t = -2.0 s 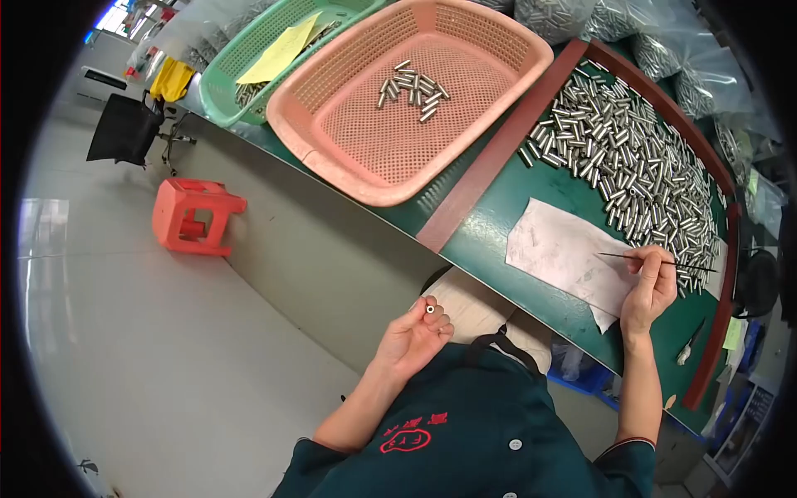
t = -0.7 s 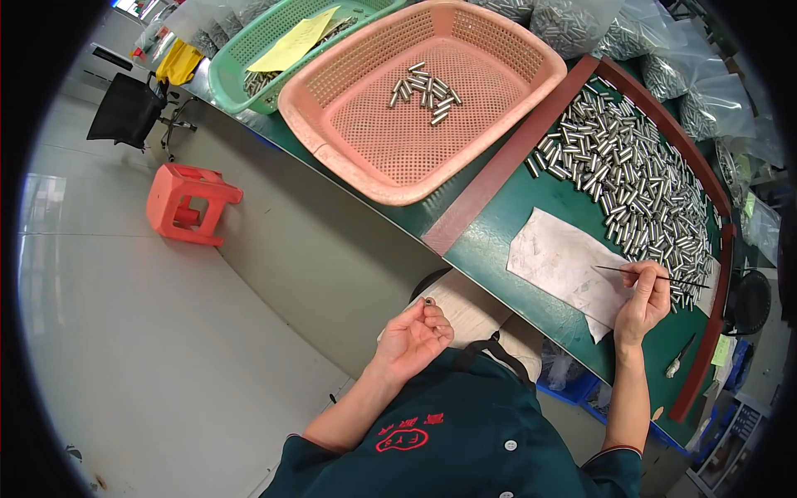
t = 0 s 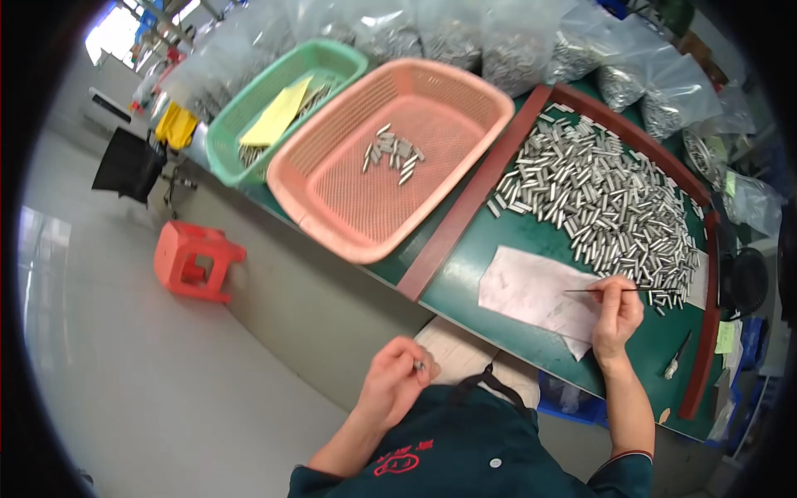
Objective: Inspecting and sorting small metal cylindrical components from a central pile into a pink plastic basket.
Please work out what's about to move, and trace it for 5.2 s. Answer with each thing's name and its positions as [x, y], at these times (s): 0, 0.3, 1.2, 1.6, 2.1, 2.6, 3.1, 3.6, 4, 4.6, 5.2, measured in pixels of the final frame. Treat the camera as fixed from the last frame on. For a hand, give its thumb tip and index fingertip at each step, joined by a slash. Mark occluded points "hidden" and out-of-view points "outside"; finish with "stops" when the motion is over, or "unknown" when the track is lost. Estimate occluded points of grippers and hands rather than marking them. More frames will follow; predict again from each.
thin dark needle file: [620, 290] [605, 293] [600, 293] [598, 292] [598, 293] [603, 299] [629, 305] [623, 322] [612, 324] [586, 348] [602, 332]
small metal cylinder: hidden hidden hidden hidden [501, 226] [533, 285] [548, 289] stops
left hand: [410, 357]/[414, 356] [377, 255]/[382, 244] [477, 222]/[481, 220] [485, 215]/[483, 214] [489, 229]/[494, 224] [527, 289]/[527, 279] [542, 294]/[544, 286] stops
right hand: [606, 282]/[594, 290] [590, 287]/[584, 295] [575, 289]/[577, 298] [573, 290]/[577, 299] [575, 290]/[577, 298] [582, 291]/[584, 299] [606, 289]/[606, 293] [600, 300]/[601, 303] [588, 305]/[594, 304] [568, 333]/[575, 327] [577, 311]/[588, 310]

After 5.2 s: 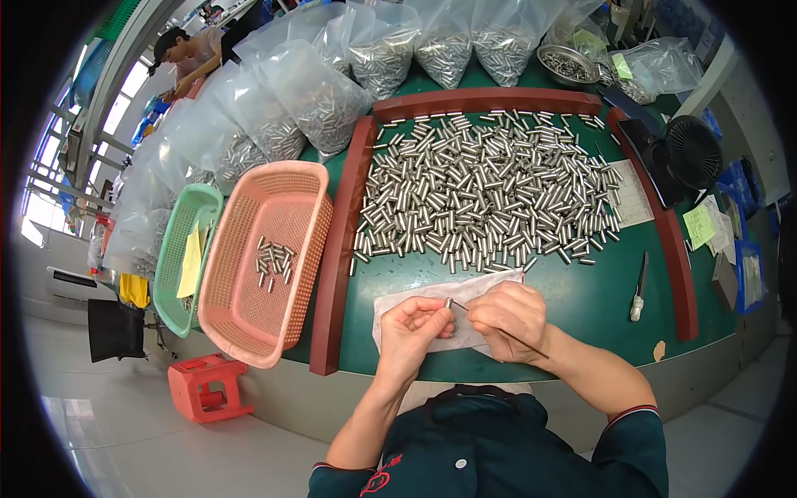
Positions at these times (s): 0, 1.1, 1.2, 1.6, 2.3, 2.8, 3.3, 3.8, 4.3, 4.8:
thin dark needle file: [501, 330] [505, 323] [508, 323] [486, 278] [488, 281] [484, 273] [478, 282] stops
small metal cylinder: [447, 305] [446, 304] [445, 304] [429, 303] [450, 310] [439, 303] [443, 306] [443, 307] [437, 314] [431, 320]
left hand: [443, 311]/[442, 306] [439, 310]/[440, 303] [438, 310]/[440, 302] [422, 309]/[420, 307] [439, 316]/[439, 311] [425, 315]/[423, 301] [434, 313]/[435, 307] [436, 314]/[437, 307] [426, 319]/[430, 308] [428, 324]/[425, 319]
right hand: [463, 322]/[471, 318] [467, 317]/[474, 314] [469, 315]/[476, 314] [474, 277]/[473, 284] [479, 276]/[478, 283] [476, 270]/[473, 276] [470, 276]/[472, 281] stops

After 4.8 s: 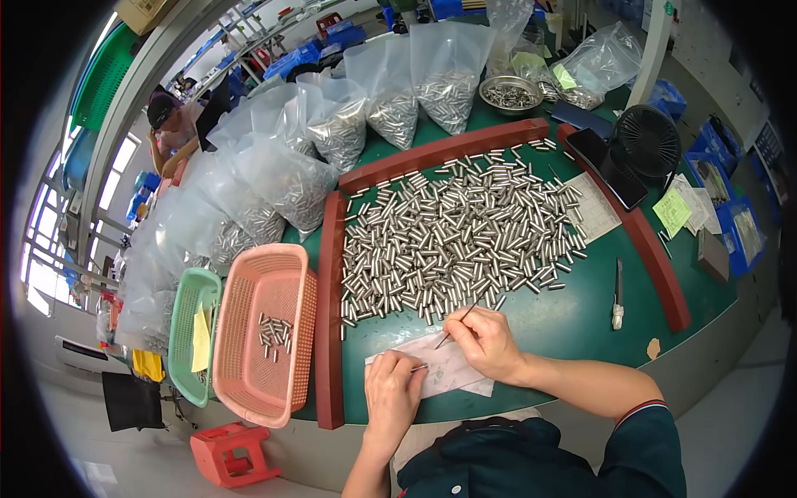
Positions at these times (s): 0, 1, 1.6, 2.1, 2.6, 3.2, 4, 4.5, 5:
small metal cylinder: [420, 367] hidden hidden hidden [422, 365] [410, 355] stops
left hand: [418, 371]/[414, 368] [422, 367]/[421, 359] [421, 373]/[426, 362] [408, 369]/[404, 360] [410, 371]/[410, 365] [403, 365]/[405, 352] [394, 360]/[403, 349] stops

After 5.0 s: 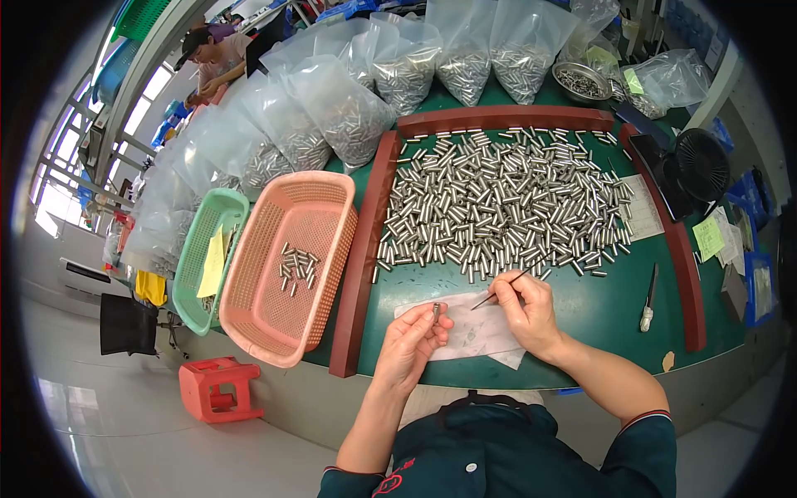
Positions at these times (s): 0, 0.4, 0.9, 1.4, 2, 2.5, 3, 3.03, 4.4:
small metal cylinder: [436, 312] [436, 314] [454, 325] [443, 324] [429, 324] [420, 330] [419, 329] [419, 328] [412, 329]
left hand: [426, 312]/[440, 307] [424, 313]/[441, 309] [445, 333]/[447, 324] [423, 328]/[424, 323] [425, 331]/[427, 322] [407, 330]/[424, 322] [407, 329]/[422, 320] [407, 329]/[422, 320] [410, 334]/[410, 321]

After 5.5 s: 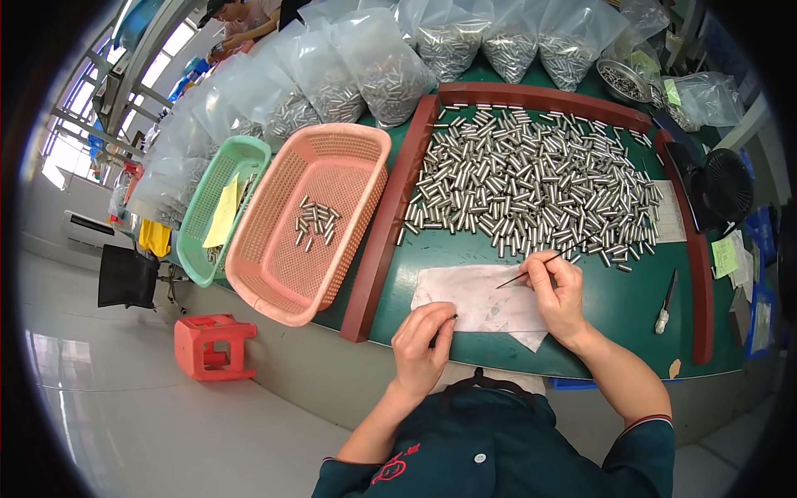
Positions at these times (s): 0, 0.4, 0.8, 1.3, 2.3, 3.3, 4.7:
thin dark needle file: [529, 270] [531, 270] [539, 334] [521, 331] [531, 321] [571, 339] hidden
stained pale pink cloth: [482, 299] [482, 299] [482, 299] [482, 299] [482, 299] [499, 297] [296, 398]
left hand: [448, 321]/[447, 311] [447, 321]/[446, 312] [453, 322]/[452, 314] [458, 319]/[454, 314] [389, 308]/[386, 302] [431, 293]/[432, 261] [282, 414]/[275, 412]
right hand: [524, 263]/[520, 270] [525, 263]/[521, 271] [500, 331]/[504, 327] [486, 329]/[491, 324] [499, 316]/[504, 310] [558, 341]/[552, 324] [419, 391]/[409, 384]

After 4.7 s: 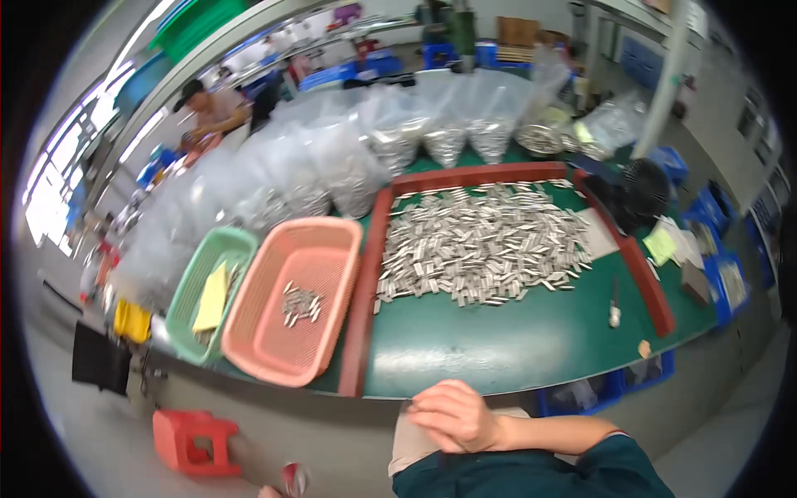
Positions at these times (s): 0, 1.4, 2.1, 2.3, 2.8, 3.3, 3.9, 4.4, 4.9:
thin dark needle file: hidden [577, 344] [572, 329] [571, 328] [569, 324] [540, 353] stops
stained pale pink cloth: [295, 479] [498, 358] [511, 349] [513, 346] [511, 343] [503, 344] stops
pink plastic basket: [294, 300] [294, 300] [294, 300] [294, 300] [294, 300] [294, 300] [303, 300] [293, 288] [253, 219]
left hand: [283, 495]/[275, 495] [441, 350]/[439, 341] [506, 410]/[490, 342] [517, 394]/[504, 338] [511, 393]/[503, 344] [366, 404]/[357, 402] [265, 387]/[249, 373] [278, 370]/[239, 354] [251, 327]/[251, 314]
right hand: [420, 425]/[410, 417] [546, 355]/[551, 343] [558, 351]/[553, 316] [548, 344]/[543, 309] [552, 350]/[549, 323] [439, 294]/[455, 296] [349, 229]/[367, 218] [346, 201]/[349, 201] [400, 130]/[389, 103]

